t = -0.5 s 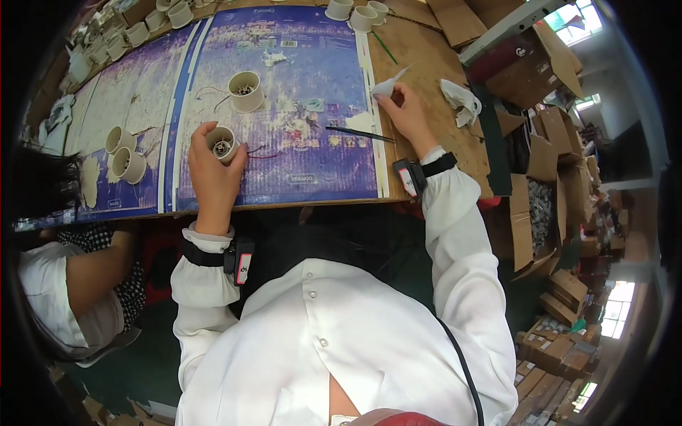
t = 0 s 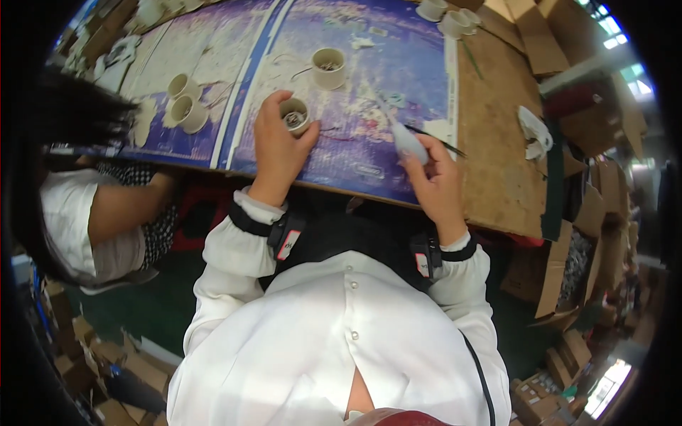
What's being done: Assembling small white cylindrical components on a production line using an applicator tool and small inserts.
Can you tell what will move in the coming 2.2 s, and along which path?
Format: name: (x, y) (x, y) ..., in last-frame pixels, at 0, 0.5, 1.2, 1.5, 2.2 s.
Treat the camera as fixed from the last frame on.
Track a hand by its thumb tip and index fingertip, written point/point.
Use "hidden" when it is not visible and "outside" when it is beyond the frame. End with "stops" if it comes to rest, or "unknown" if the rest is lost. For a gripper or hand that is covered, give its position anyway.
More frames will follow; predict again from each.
white cylindrical housing with wires: (294, 116) (293, 118) (297, 119) (304, 121) (311, 121)
small glue bottle with long nozzle: (408, 143) (400, 155) (391, 153) (390, 155) (393, 171)
left hand: (315, 123)/(288, 94) (318, 130)/(288, 96) (319, 133)/(291, 98) (321, 132)/(295, 97) (325, 135)/(301, 99)
right hand: (403, 157)/(407, 140) (399, 160)/(403, 147) (390, 160)/(394, 148) (387, 163)/(394, 147) (394, 177)/(397, 162)

